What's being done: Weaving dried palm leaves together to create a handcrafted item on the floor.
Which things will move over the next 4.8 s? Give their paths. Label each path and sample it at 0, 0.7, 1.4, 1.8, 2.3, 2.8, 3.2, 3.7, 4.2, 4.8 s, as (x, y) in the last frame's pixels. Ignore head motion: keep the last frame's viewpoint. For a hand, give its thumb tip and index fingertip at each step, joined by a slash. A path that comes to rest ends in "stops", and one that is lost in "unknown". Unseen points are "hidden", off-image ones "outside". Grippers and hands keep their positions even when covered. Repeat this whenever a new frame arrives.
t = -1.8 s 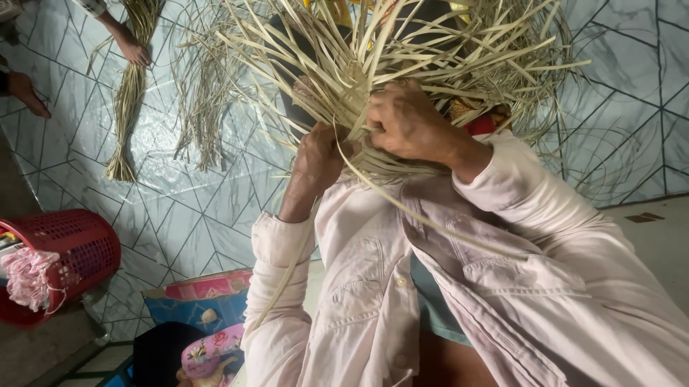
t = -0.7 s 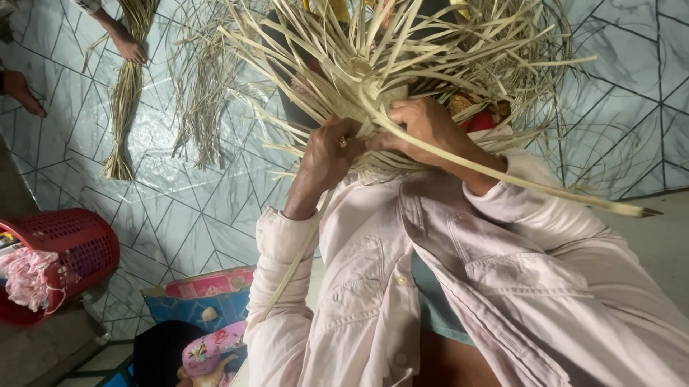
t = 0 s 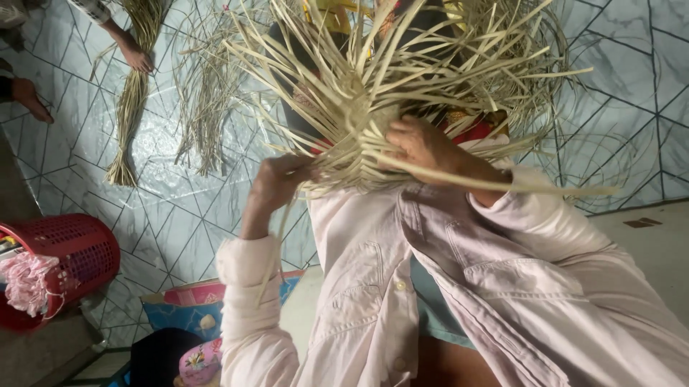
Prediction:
left hand: (317, 174)/(314, 163) (355, 136)/(353, 135) (354, 144)/(351, 133) (353, 143)/(354, 140) (350, 141)/(350, 139) (344, 132)/(349, 136) (352, 130)/(353, 132) (355, 131)/(358, 132) (366, 133)/(355, 136) (356, 139)/(354, 137)
right hand: (377, 161)/(399, 153) (380, 166)/(394, 163) (338, 119)/(346, 118) (361, 124)/(359, 128) (349, 133)/(356, 125) (366, 156)/(371, 147) (402, 72)/(383, 54) (372, 144)/(388, 136) (346, 119)/(349, 128) (358, 115)/(368, 117)

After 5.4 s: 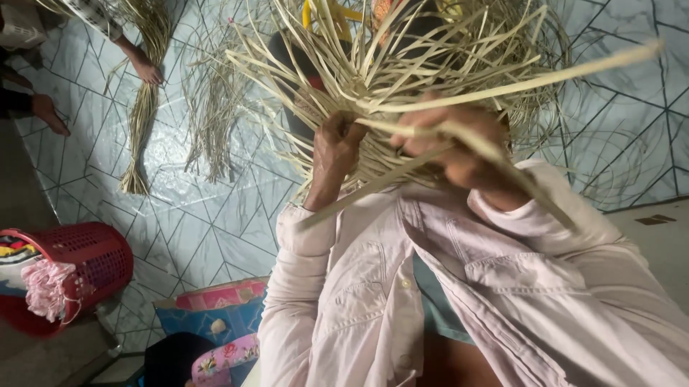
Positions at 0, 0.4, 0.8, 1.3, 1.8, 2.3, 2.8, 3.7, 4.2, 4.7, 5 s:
left hand: (366, 127)/(363, 129) (370, 124)/(365, 131) (377, 126)/(364, 138) (358, 130)/(366, 134) (370, 138)/(366, 128) (370, 126)/(367, 126) (374, 124)/(365, 138) (268, 86)/(279, 78) (358, 138)/(360, 129) (360, 137)/(364, 130) (357, 144)/(357, 143)
right hand: (409, 148)/(406, 143) (382, 133)/(410, 140) (362, 107)/(370, 121) (390, 125)/(389, 115) (396, 134)/(385, 126) (506, 110)/(505, 101) (598, 90)/(643, 57) (392, 158)/(392, 126) (382, 157)/(385, 118) (385, 117)/(382, 120) (363, 129)/(351, 127)

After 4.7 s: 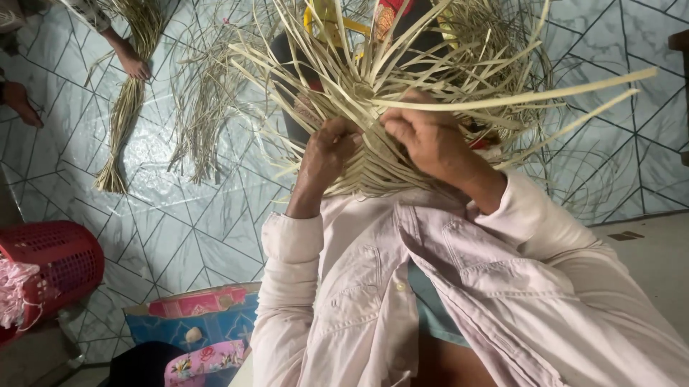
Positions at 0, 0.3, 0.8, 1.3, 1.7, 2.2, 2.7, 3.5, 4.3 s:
left hand: (361, 140)/(365, 133) (358, 146)/(357, 145) (365, 147)/(365, 148) (362, 135)/(360, 133) (379, 132)/(374, 133) (370, 128)/(363, 142) (355, 142)/(352, 147) (349, 144)/(349, 140) (344, 152)/(346, 150)
right hand: (388, 121)/(384, 123) (365, 131)/(353, 130) (378, 133)/(360, 130) (386, 143)/(389, 128) (387, 106)/(397, 119) (325, 208)/(328, 203) (393, 138)/(387, 134) (345, 131)/(348, 120) (335, 132)/(329, 124)

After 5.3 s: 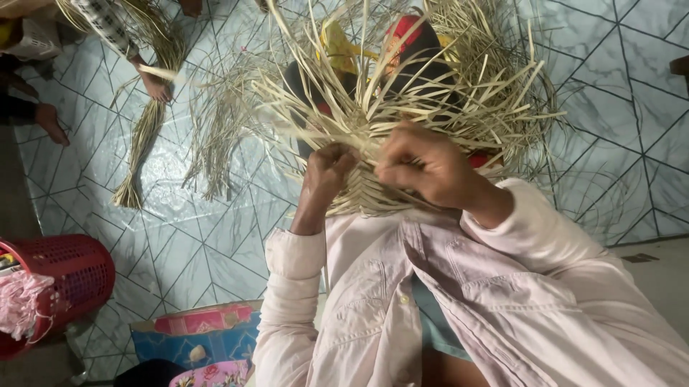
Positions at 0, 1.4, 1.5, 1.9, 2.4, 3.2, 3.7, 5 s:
left hand: (357, 158)/(361, 157) (363, 157)/(363, 160) (368, 157)/(365, 158) (363, 155)/(360, 160) (366, 156)/(359, 153) (367, 150)/(369, 149) (385, 163)/(358, 150) (375, 138)/(364, 164)
right hand: (377, 176)/(382, 175) (372, 147)/(389, 143) (367, 141)/(383, 142) (347, 139)/(368, 132) (381, 173)/(388, 172) (391, 156)/(401, 156) (360, 156)/(364, 146) (429, 127)/(438, 88)

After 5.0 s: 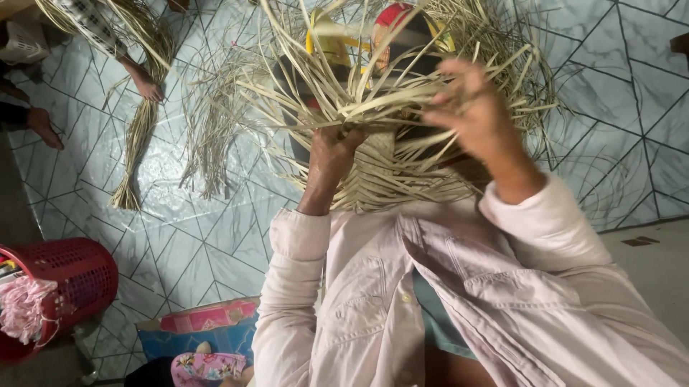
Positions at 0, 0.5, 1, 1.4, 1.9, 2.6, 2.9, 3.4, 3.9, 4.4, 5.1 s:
left hand: (371, 126)/(360, 153) (369, 134)/(364, 132) (228, 103)/(244, 109) (356, 162)/(353, 159) (348, 168)/(345, 166) (355, 145)/(356, 143) (354, 148)/(355, 145) (360, 155)/(357, 154) (364, 152)/(357, 150) (358, 149)/(358, 152) (356, 165)/(356, 166)
right hand: (427, 113)/(435, 71) (382, 176)/(394, 137) (391, 170)/(390, 139) (391, 139)/(389, 131) (362, 145)/(363, 141) (367, 141)/(369, 122) (362, 121)/(365, 121) (365, 145)/(378, 139) (368, 139)/(384, 144) (356, 150)/(383, 148) (370, 159)/(396, 152)

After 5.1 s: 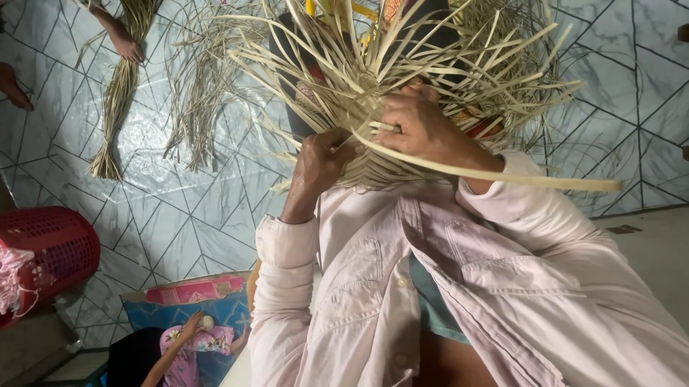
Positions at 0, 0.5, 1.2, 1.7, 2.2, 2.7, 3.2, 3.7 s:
partly woven palm leaf basket: (366, 124) (368, 127) (368, 133) (370, 128) (366, 108) (354, 118) (359, 123) (379, 101)
left hand: (358, 148)/(356, 150) (336, 171)/(332, 158) (365, 153)/(349, 133) (366, 180)/(357, 133) (326, 116)/(326, 117) (299, 164)/(313, 173) (274, 103)/(290, 105) (320, 48)/(306, 25)
right hand: (371, 142)/(398, 136) (386, 139)/(404, 100) (389, 159)/(389, 123) (374, 175)/(391, 139) (381, 106)/(381, 101) (367, 105)/(370, 91) (381, 189)/(399, 188) (404, 176)/(395, 125)

